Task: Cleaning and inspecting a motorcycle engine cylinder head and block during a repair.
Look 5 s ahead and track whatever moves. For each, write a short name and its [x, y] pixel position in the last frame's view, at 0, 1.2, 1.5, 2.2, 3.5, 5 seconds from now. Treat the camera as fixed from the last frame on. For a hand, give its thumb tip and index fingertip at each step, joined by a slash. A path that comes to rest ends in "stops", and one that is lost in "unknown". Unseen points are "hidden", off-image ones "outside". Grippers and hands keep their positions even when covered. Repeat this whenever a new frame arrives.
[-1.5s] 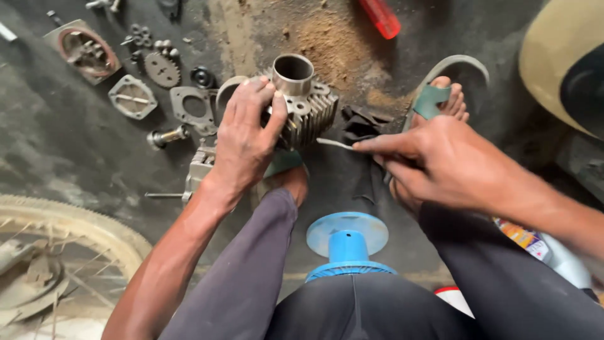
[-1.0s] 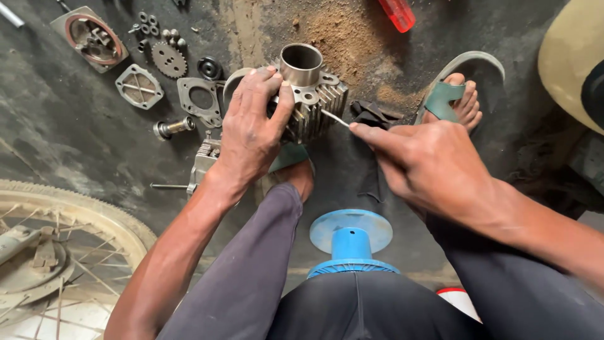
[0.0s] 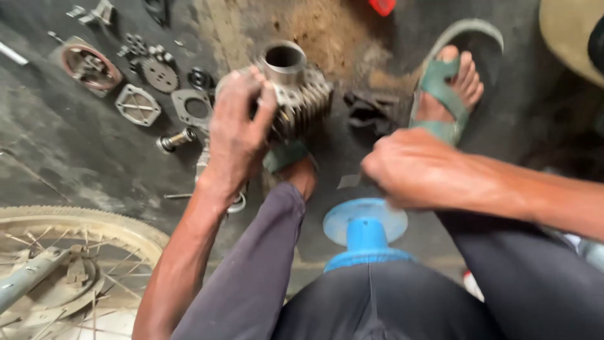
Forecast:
finned metal engine cylinder block: [294, 93] [266, 73] [271, 72] [294, 70] [299, 71] [291, 66]
thin metal scraping rod: [351, 180] [313, 102] [310, 73] [343, 96] [330, 64] [349, 58]
left hand: [259, 114]/[269, 86] [237, 100]/[233, 54] [234, 103]/[238, 54] [265, 95]/[267, 51] [255, 86]/[264, 43] [252, 89]/[257, 50]
right hand: [383, 178]/[362, 166] [357, 139]/[332, 110] [350, 113]/[322, 74] [379, 119]/[358, 98] [361, 88]/[345, 67] [385, 86]/[369, 71]

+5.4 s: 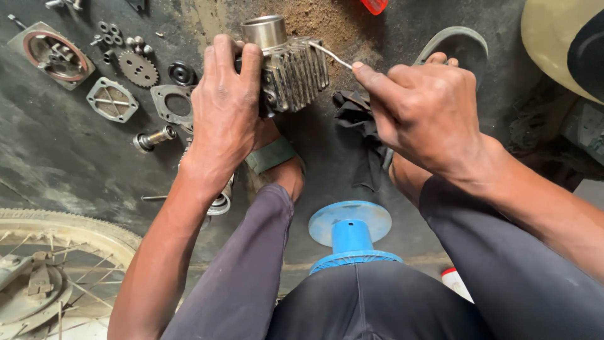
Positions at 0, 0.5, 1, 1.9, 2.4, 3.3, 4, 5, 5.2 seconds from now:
finned metal engine cylinder block: [286, 67] [287, 66] [287, 65] [287, 65] [290, 70] [292, 70] [278, 73] [269, 65] [275, 67]
thin metal scraping rod: [340, 60] [336, 70] [365, 30] [369, 69] [332, 67] [340, 100] [351, 110] [311, 81] [326, 95]
left hand: [246, 91]/[253, 49] [266, 106]/[254, 44] [255, 103]/[249, 41] [252, 96]/[252, 40] [249, 94]/[256, 48] [260, 101]/[260, 50] [239, 99]/[242, 58] [238, 98]/[234, 44] [246, 98]/[240, 46]
right hand: [376, 92]/[357, 72] [375, 103]/[353, 76] [402, 64]/[387, 38] [400, 109]/[376, 88] [373, 105]/[345, 75] [374, 127]/[355, 105] [410, 135]/[381, 124] [338, 115]/[321, 82] [341, 114]/[313, 85]

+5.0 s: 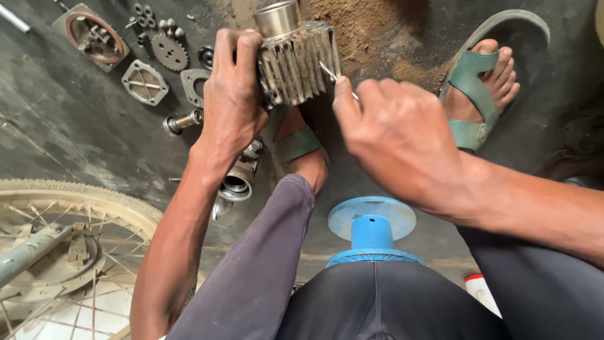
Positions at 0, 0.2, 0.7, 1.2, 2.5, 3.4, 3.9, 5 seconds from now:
finned metal engine cylinder block: [293, 57] [299, 59] [299, 59] [303, 50] [304, 70] [305, 70] [307, 75] [309, 77]
thin metal scraping rod: [334, 76] [350, 92] [351, 85] [354, 86] [375, 90] [379, 93] [370, 97] [365, 89]
left hand: [260, 90]/[257, 35] [268, 90]/[263, 37] [260, 94]/[264, 39] [264, 95]/[268, 29] [267, 106]/[270, 67] [276, 100]/[276, 71] [280, 101]/[277, 74] [286, 99]/[288, 86]
right hand: [361, 114]/[345, 79] [364, 113]/[337, 81] [387, 119]/[367, 90] [389, 118]/[366, 85] [419, 136]/[393, 96] [414, 113]/[403, 94] [402, 117]/[386, 96] [400, 113]/[392, 88]

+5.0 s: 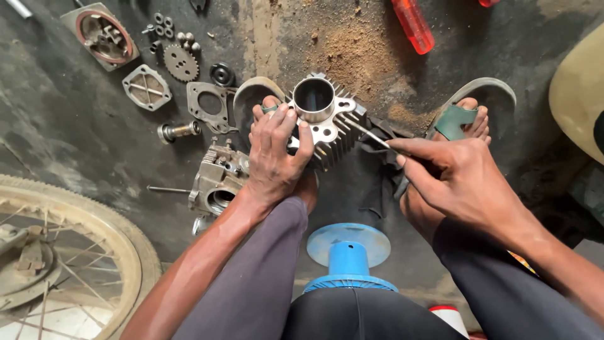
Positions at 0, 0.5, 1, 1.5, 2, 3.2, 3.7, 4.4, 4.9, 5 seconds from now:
thin metal scraping rod: [377, 139] [366, 157] [370, 156] [376, 158] [364, 128] [376, 154] [367, 136] [364, 151] [383, 136] [378, 148]
right hand: [406, 163]/[399, 141] [377, 170]/[375, 158] [382, 165]/[371, 170] [394, 172]/[379, 176] [381, 144]/[366, 149] [395, 161]/[381, 169] [384, 149]/[370, 157] [378, 155]/[368, 163] [399, 149]/[384, 156] [395, 159]/[385, 163]

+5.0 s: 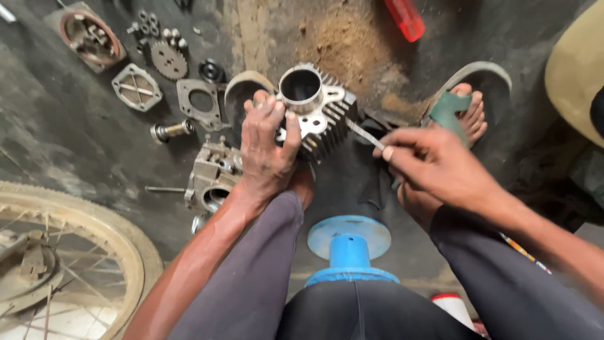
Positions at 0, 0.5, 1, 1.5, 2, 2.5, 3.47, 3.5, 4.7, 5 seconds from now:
thin metal scraping rod: [373, 141] [363, 149] [375, 152] [362, 158] [359, 152] [353, 146] [359, 124] [360, 125] [353, 107] [378, 65]
left hand: [291, 131]/[295, 116] [287, 128]/[295, 116] [289, 128]/[294, 115] [285, 128]/[294, 115] [288, 128]/[295, 115] [289, 131]/[294, 118] [285, 131]/[292, 117] [285, 131]/[292, 117] [286, 134]/[289, 114] [278, 135]/[286, 110]
right hand: [391, 151]/[381, 156] [374, 160]/[374, 166] [392, 167]/[384, 174] [378, 170]/[368, 181] [372, 162]/[364, 173] [371, 149]/[364, 162] [380, 139]/[375, 132] [381, 136]/[377, 124] [398, 133]/[395, 113] [424, 105]/[426, 85]

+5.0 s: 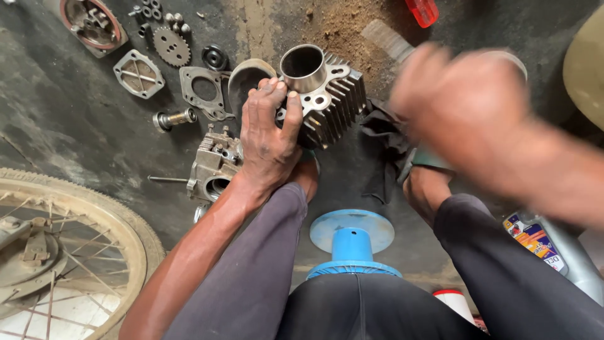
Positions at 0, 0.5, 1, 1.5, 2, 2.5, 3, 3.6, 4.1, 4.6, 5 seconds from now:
finned metal engine cylinder block: [320, 97] [327, 84] [381, 149] [357, 130] [364, 135] [351, 152] [317, 121] [327, 111] [339, 118] [334, 116] [331, 123]
thin metal scraping rod: [394, 45] [442, 89] [515, 70] [518, 72] [506, 71] [441, 103] [404, 145] [395, 129] [396, 127] [395, 127] [432, 84]
left hand: [287, 121]/[296, 94] [297, 114]/[297, 71] [352, 139]/[373, 142] [337, 124]/[336, 134] [345, 121]/[354, 138] [325, 187]/[322, 129] [290, 153]/[284, 101] [305, 141]/[296, 92] [307, 154]/[312, 102] [308, 144]/[308, 107] [315, 146]/[301, 122]
right hand: [441, 89]/[445, 68] [460, 108]/[459, 96] [517, 91]/[502, 88] [518, 95]/[502, 92] [509, 93]/[493, 89] [473, 138]/[455, 97] [445, 181]/[422, 143] [425, 181]/[414, 138] [425, 162]/[410, 132] [408, 139]/[396, 122] [463, 127]/[449, 121]

